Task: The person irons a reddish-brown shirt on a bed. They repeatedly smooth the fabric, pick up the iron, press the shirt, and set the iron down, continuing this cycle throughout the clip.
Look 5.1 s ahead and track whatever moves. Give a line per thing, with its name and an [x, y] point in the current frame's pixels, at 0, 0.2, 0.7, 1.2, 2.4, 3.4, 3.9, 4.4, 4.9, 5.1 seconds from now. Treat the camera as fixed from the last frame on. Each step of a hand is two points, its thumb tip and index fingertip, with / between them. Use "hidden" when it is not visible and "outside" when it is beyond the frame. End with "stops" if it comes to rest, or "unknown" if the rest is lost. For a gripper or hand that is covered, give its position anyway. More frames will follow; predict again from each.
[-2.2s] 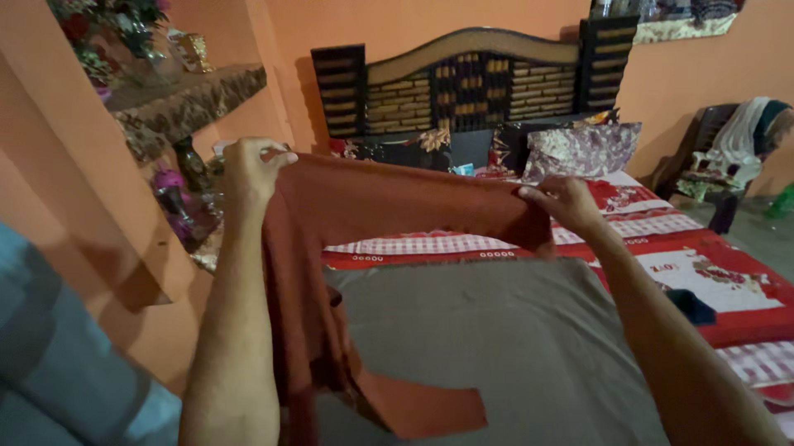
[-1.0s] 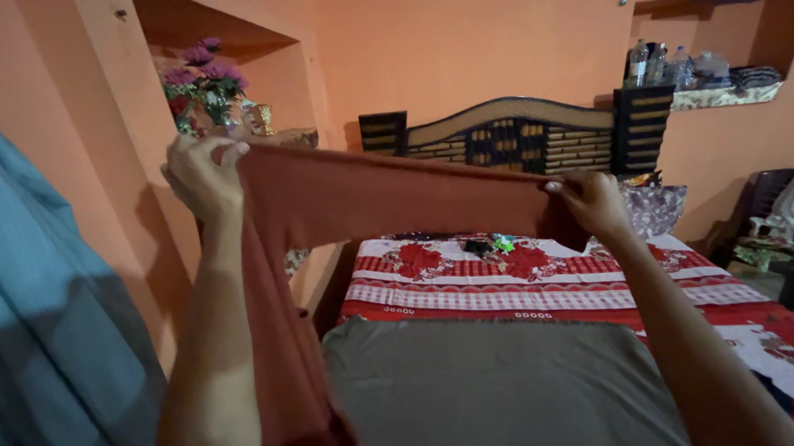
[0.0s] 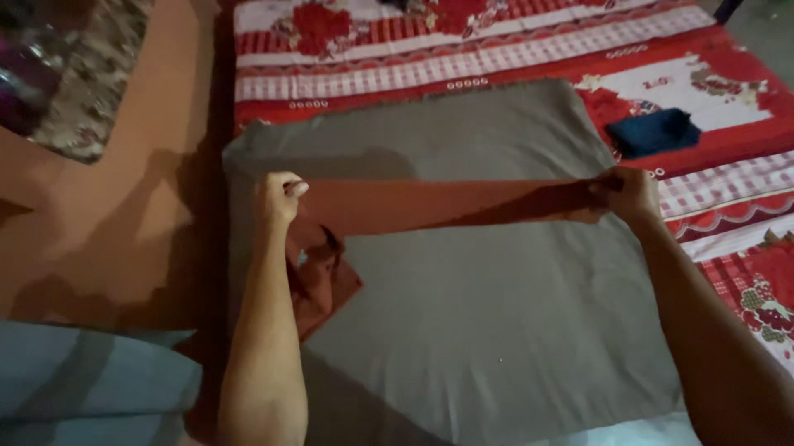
reddish-brown long-sleeved shirt: [335, 221] [334, 217] [352, 274] [356, 262] [355, 261] [357, 249] [331, 265] [347, 271] [336, 249] [336, 249]
left hand: [305, 184]/[298, 182] [307, 189]/[301, 193] [329, 268]/[331, 262] [331, 240]/[328, 233] [368, 274]/[366, 284] [371, 275]/[357, 268] [368, 241]/[366, 216] [332, 224]/[329, 215] [400, 232]/[375, 212] [387, 229]/[364, 209]
right hand: [595, 190]/[602, 180] [587, 204]/[592, 198] [579, 274]/[583, 270] [579, 271]/[582, 270] [561, 273]/[586, 271] [566, 271]/[588, 259] [472, 247]/[472, 225] [448, 225]/[456, 210] [426, 246]/[437, 210] [419, 244]/[429, 211]

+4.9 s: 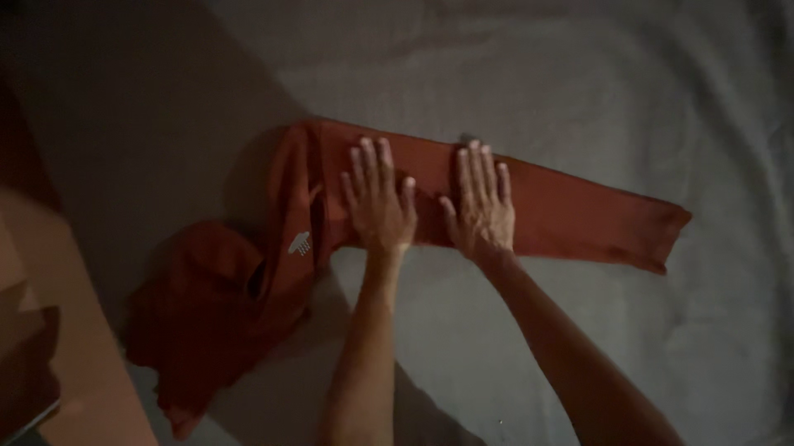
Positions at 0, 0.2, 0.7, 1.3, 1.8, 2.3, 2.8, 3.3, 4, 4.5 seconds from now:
left hand: [411, 175]/[380, 141] [393, 169]/[364, 135] [388, 165]/[353, 133] [534, 212]/[537, 164] [497, 183]/[486, 140] [414, 163]/[385, 122] [389, 152]/[347, 115] [408, 177]/[377, 142] [502, 265]/[500, 259] [549, 363]/[548, 332]
right hand: [443, 196]/[467, 149] [434, 194]/[457, 151] [461, 186]/[494, 149] [544, 213]/[572, 179] [516, 199]/[544, 161] [424, 197]/[434, 149] [412, 174]/[435, 124] [541, 200]/[585, 173] [603, 294]/[614, 287] [701, 409]/[658, 372]

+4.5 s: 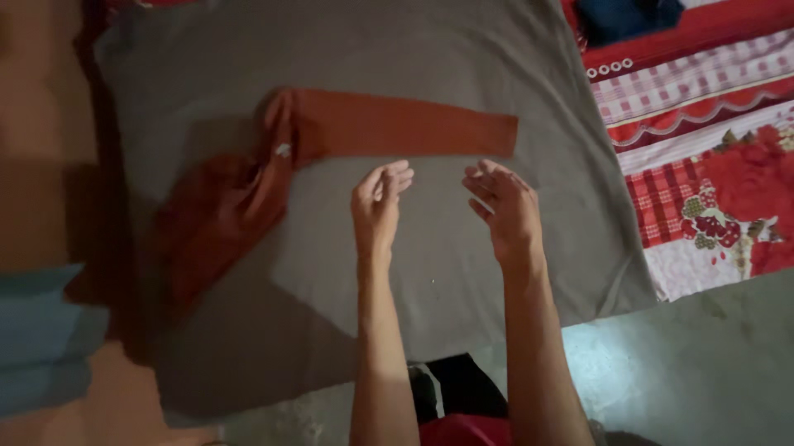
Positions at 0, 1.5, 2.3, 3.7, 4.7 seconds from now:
left hand: [391, 164]/[404, 162] outside unknown
right hand: [501, 168]/[480, 164] outside outside outside outside

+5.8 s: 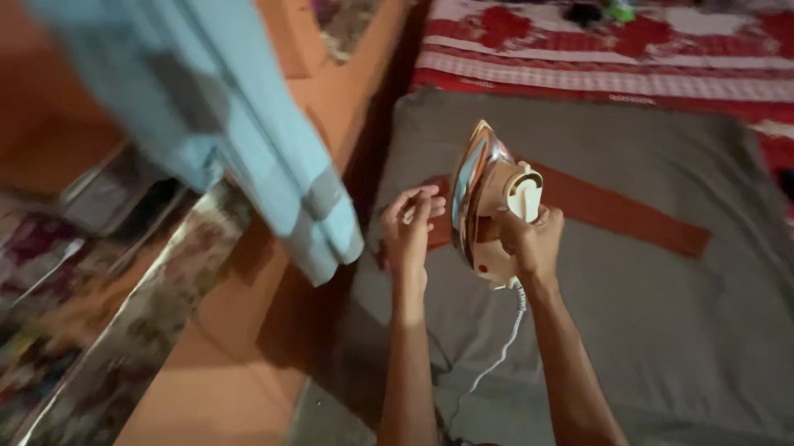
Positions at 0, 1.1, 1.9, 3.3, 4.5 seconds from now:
corded electric iron: [494, 204] [546, 196] [542, 186] [536, 213] [545, 192]
left hand: [425, 192]/[434, 190] [490, 215]/[492, 220] [508, 234]/[508, 219] [508, 257]/[497, 243] [510, 260]/[507, 226]
right hand: [505, 218]/[505, 224] [545, 213]/[547, 221] [542, 190]/[535, 207] [543, 203]/[537, 226] [538, 185]/[541, 204]

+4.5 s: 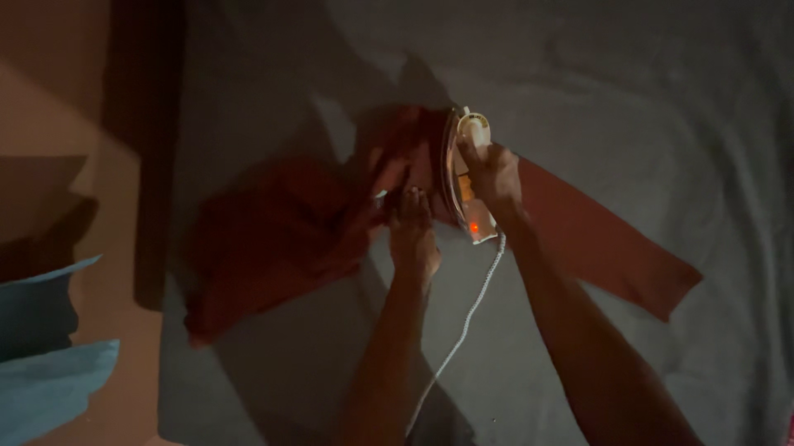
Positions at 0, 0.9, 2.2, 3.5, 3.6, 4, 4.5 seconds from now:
corded electric iron: [471, 176] [498, 196] [520, 223] [542, 221] [541, 221] [525, 219] [546, 247]
left hand: [426, 241]/[420, 193] [439, 234]/[437, 198] [446, 240]/[444, 196] [446, 227]/[437, 194] [439, 238]/[435, 197] [431, 229]/[432, 189] [457, 244]/[468, 201]
right hand: [463, 139]/[468, 162] [492, 160]/[497, 187] [513, 189]/[519, 208] [543, 187]/[544, 216] [541, 187]/[541, 214] [520, 192]/[527, 190] [538, 236]/[553, 234]

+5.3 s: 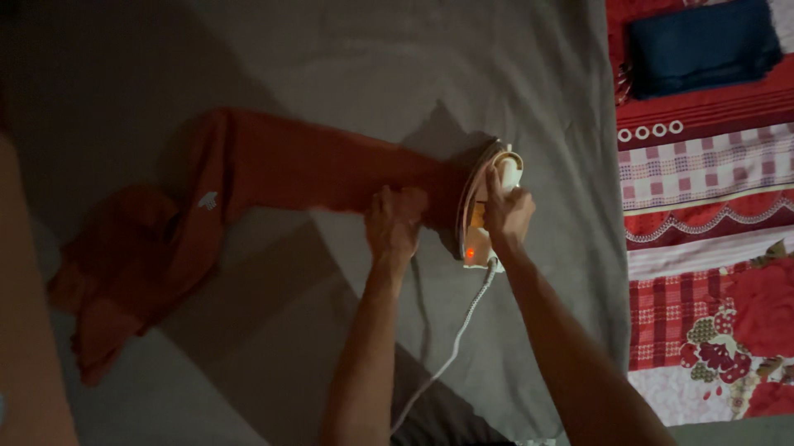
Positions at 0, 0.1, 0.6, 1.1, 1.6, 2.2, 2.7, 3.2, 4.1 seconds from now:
corded electric iron: [486, 206] [486, 204] [473, 203] [462, 199] [453, 204] [451, 208] [445, 200] [425, 202] [386, 183]
left hand: [415, 221]/[386, 189] [402, 224]/[386, 187] [394, 234]/[396, 187] [402, 221]/[377, 191] [392, 218]/[372, 188] [388, 223]/[372, 188] [379, 220]/[360, 189] [365, 216]/[333, 189] [335, 238]/[288, 193]
right hand: [488, 170]/[490, 200] [482, 174]/[488, 201] [463, 174]/[474, 190] [443, 185]/[452, 186] [441, 193]/[441, 185] [448, 185]/[456, 187] [429, 169]/[445, 189] [407, 194]/[411, 183] [359, 162]/[378, 163]

